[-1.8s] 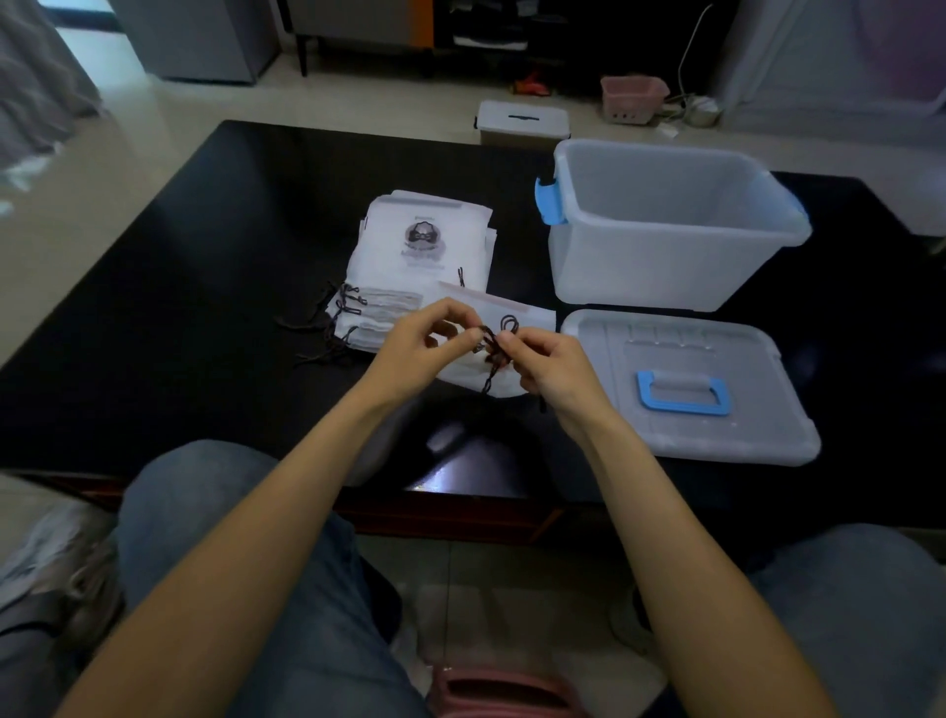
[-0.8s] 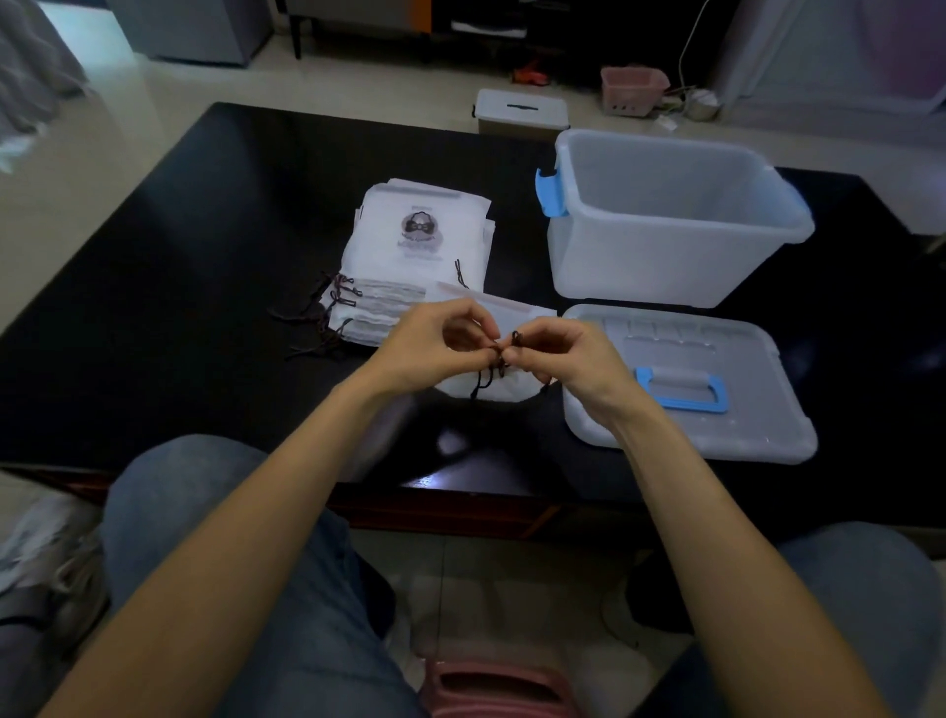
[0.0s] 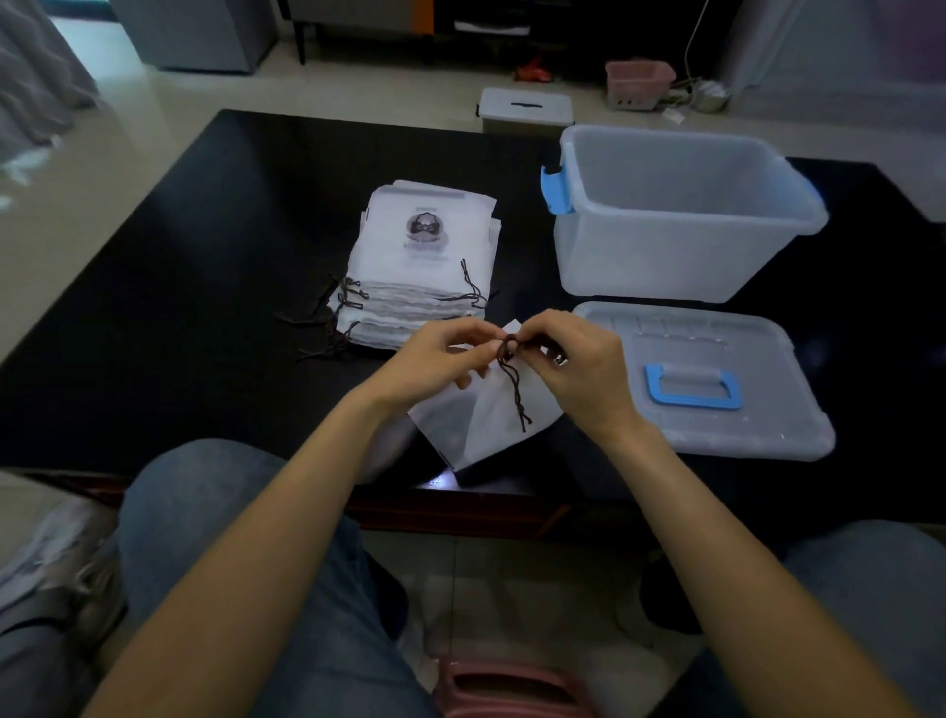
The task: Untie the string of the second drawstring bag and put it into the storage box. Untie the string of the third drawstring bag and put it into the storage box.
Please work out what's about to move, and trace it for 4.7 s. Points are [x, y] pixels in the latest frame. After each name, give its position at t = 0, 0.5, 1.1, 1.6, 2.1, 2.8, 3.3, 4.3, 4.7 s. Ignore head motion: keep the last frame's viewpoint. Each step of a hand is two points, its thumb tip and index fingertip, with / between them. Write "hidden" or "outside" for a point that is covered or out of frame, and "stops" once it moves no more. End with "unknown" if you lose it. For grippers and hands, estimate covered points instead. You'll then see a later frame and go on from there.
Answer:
white drawstring bag with dark cartoon print: [485, 403] [489, 396] [504, 407] [510, 403] [528, 420] [733, 88] [649, 206] [665, 201] [665, 201]
left hand: [499, 346]/[513, 344] [472, 334]/[475, 341] [475, 370]/[493, 381] [514, 398]/[511, 408] [473, 387]/[459, 357] [637, 110]/[613, 87] [629, 168]/[609, 156] [367, 299]/[368, 280] [364, 283]/[359, 292]
right hand: [516, 341]/[521, 338] [552, 333]/[557, 334] [608, 372]/[602, 378] [643, 375]/[621, 383] [591, 425]/[629, 399] [839, 93]/[868, 47] [697, 181]/[692, 198] [474, 297]/[462, 290] [474, 278]/[487, 296]

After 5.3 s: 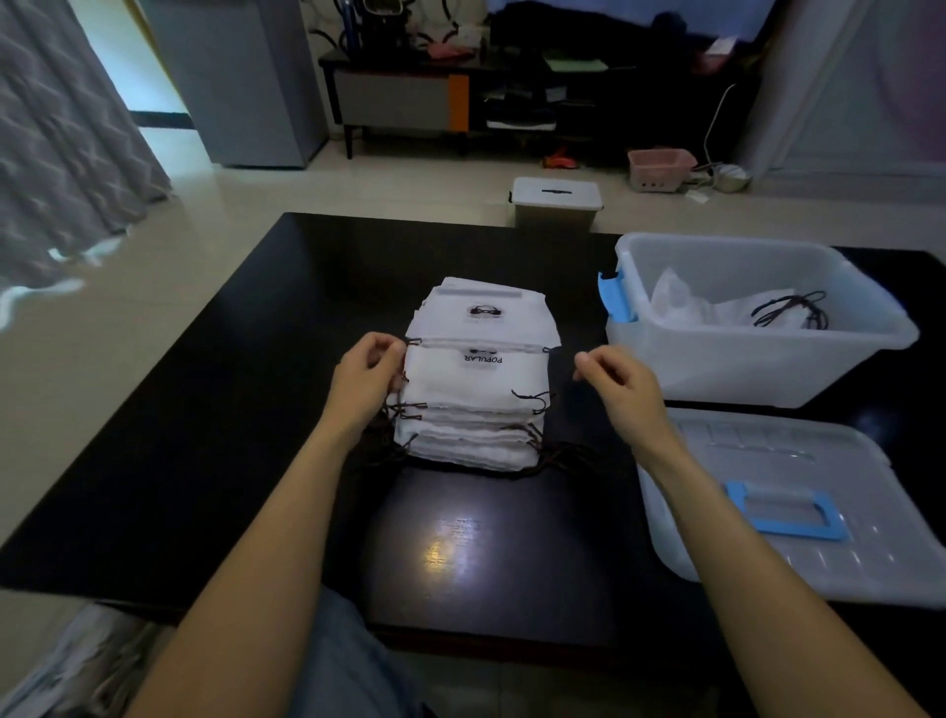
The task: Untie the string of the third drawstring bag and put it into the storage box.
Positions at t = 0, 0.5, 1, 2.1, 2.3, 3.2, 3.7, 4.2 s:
white drawstring bag with dark cartoon print: [483, 315] [517, 379] [526, 397] [553, 416] [537, 420] [548, 422] [548, 427] [553, 439]
left hand: [400, 345]/[407, 353] [409, 348]/[429, 367] [430, 354]/[431, 379] [578, 353]/[572, 364] [529, 347]/[518, 340] [531, 431]/[549, 426] [547, 420]/[562, 421] [525, 384]/[538, 403]
right hand: [579, 355]/[575, 380] [643, 394]/[644, 415] [633, 371]/[628, 397] [517, 442]/[498, 431] [558, 407]/[531, 425] [567, 412]/[562, 404] [581, 418]/[577, 395] [582, 427]/[584, 410]

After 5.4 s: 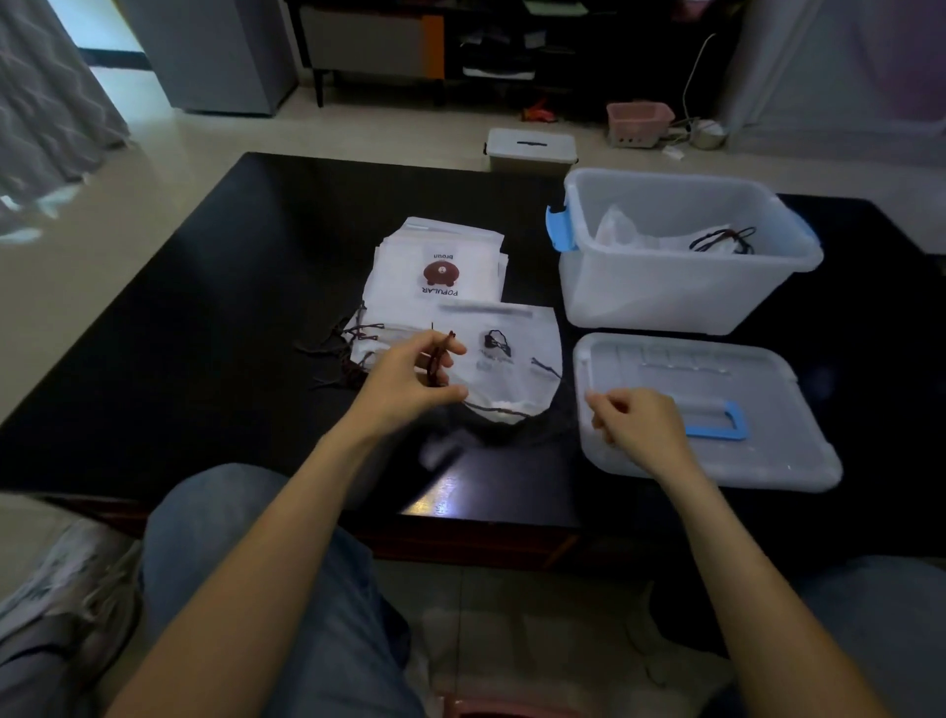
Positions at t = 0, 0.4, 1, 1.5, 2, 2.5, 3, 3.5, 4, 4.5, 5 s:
white drawstring bag with dark cartoon print: [500, 355] [498, 357] [504, 349] [512, 344] stops
left hand: [464, 396]/[462, 358] [396, 355]/[376, 362] [482, 394]/[478, 385] [495, 400]/[493, 399] [491, 393]/[506, 387] [522, 391]/[539, 364] [514, 373]/[511, 371] [529, 404]/[514, 364] [526, 375]/[504, 366] [517, 358]/[510, 353] [503, 356]/[505, 356]
right hand: [589, 393]/[599, 429] [531, 427]/[543, 418] [544, 394]/[542, 403] [542, 342]/[536, 362] [531, 375]/[526, 364] [528, 379]/[519, 384] [520, 369]/[516, 385] [528, 362]/[522, 376] [540, 369]/[533, 368] [532, 359]/[531, 354] [542, 359]/[545, 351]

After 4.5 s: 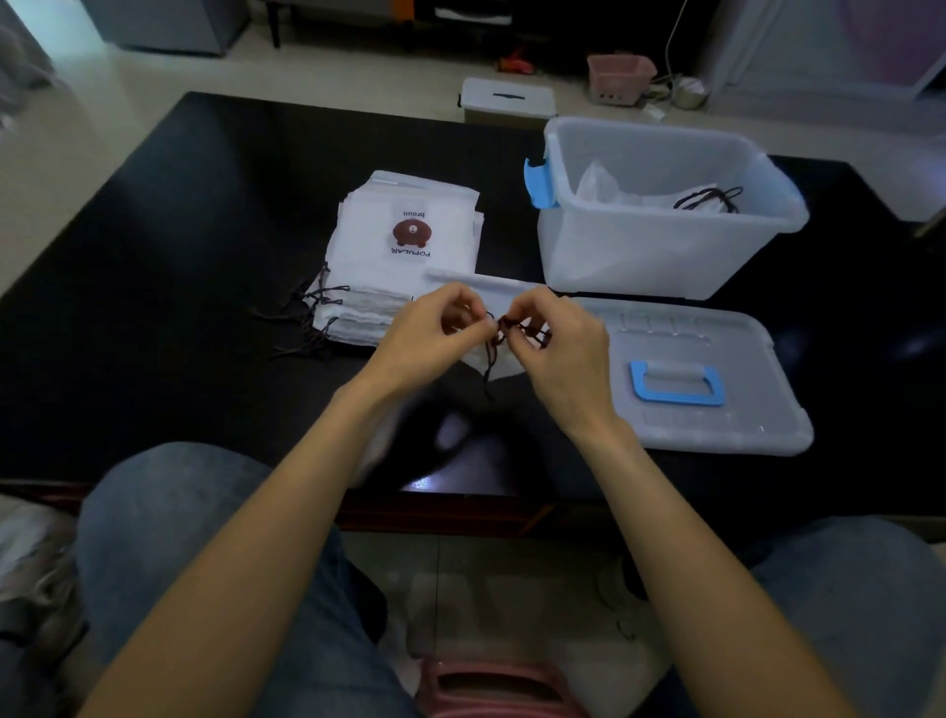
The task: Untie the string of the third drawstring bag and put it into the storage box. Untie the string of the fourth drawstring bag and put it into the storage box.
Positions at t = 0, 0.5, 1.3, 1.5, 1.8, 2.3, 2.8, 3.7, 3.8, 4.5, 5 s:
white drawstring bag with dark cartoon print: [492, 314] [489, 315] [490, 327] [490, 323] [508, 326] [501, 331] [521, 290] [675, 165] [656, 182] [645, 190] [645, 190]
left hand: [494, 324]/[487, 319] [479, 322]/[481, 322] [441, 347]/[437, 354] [450, 347]/[439, 357] [483, 347]/[491, 340] [472, 284]/[476, 259] [444, 253]/[438, 227] [619, 150]/[617, 126] [609, 164]/[601, 147] [570, 164]/[577, 155] [337, 301]/[356, 284]
right hand: [510, 325]/[509, 320] [520, 325]/[524, 317] [555, 375]/[563, 380] [561, 378]/[569, 383] [604, 349]/[601, 350] [534, 369]/[548, 352] [607, 329]/[611, 292] [741, 125]/[745, 101] [710, 161]/[703, 148] [668, 172]/[659, 158] [468, 307]/[440, 283]

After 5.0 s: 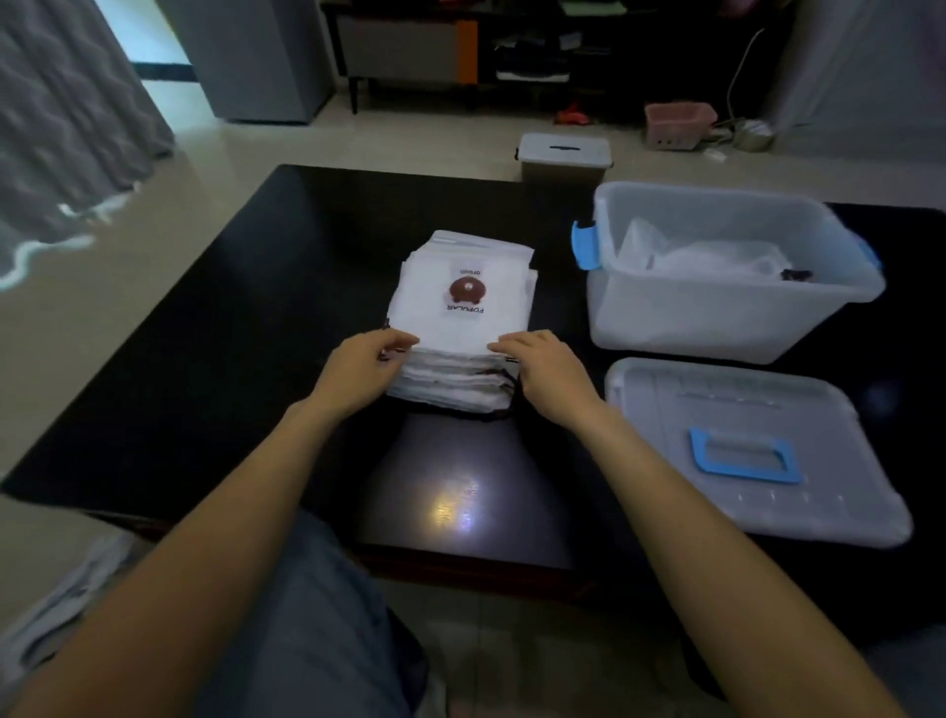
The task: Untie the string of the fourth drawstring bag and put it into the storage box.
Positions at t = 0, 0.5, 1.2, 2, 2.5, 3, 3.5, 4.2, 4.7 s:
white drawstring bag with brown bear print: [463, 301] [467, 298] [469, 291] [456, 330] [459, 342] [472, 356] [462, 351] [488, 360] [492, 381]
left hand: [396, 359]/[414, 342] [414, 348]/[419, 340] [391, 310]/[394, 339] [373, 282]/[387, 305] [370, 305]/[368, 329] [423, 340]/[428, 371] [450, 328]/[435, 348] [514, 376]/[504, 353] [470, 372]/[489, 373]
right hand: [520, 367]/[493, 342] [532, 318]/[533, 328] [577, 335]/[570, 353] [580, 289]/[560, 282] [557, 351]/[577, 381] [555, 374]/[559, 404] [499, 333]/[484, 321] [533, 316]/[523, 321] [506, 364]/[509, 364]

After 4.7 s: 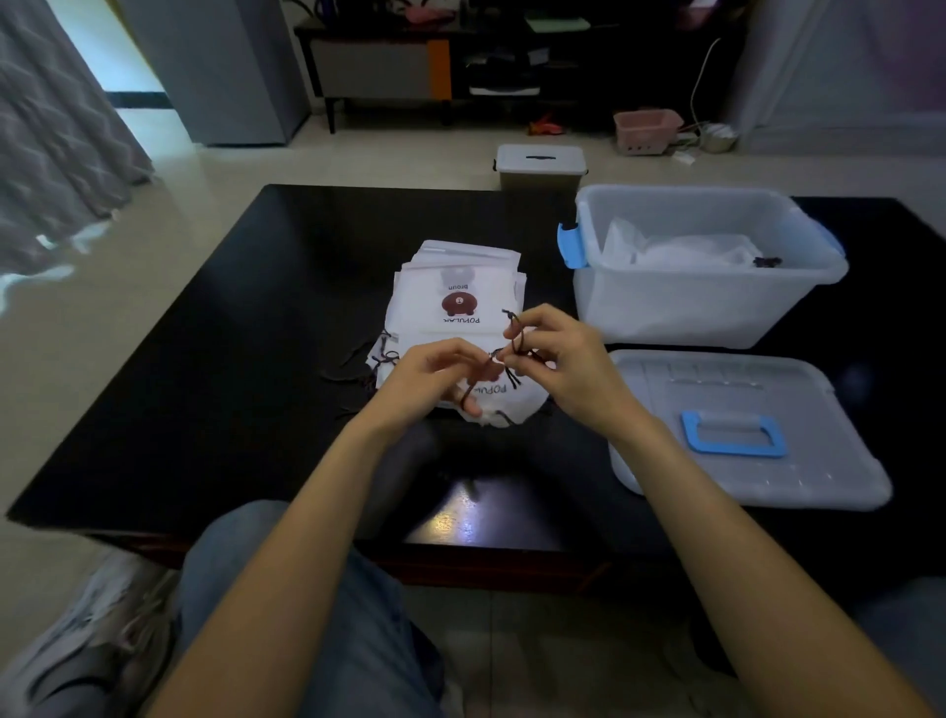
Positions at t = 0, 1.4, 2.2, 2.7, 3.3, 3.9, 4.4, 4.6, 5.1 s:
left hand: [472, 367]/[490, 368] [470, 410]/[456, 412] [470, 415]/[462, 422] [466, 418]/[464, 419] [464, 460]/[466, 465] [484, 437]/[504, 411] [489, 448]/[508, 418] [488, 441]/[480, 403] [488, 425]/[494, 416]
right hand: [506, 358]/[508, 358] [614, 356]/[605, 384] [525, 457]/[522, 448] [534, 409]/[537, 427] [519, 401]/[493, 391] [495, 435]/[495, 432] [488, 439]/[482, 444] [498, 423]/[498, 443] [503, 415]/[494, 427]

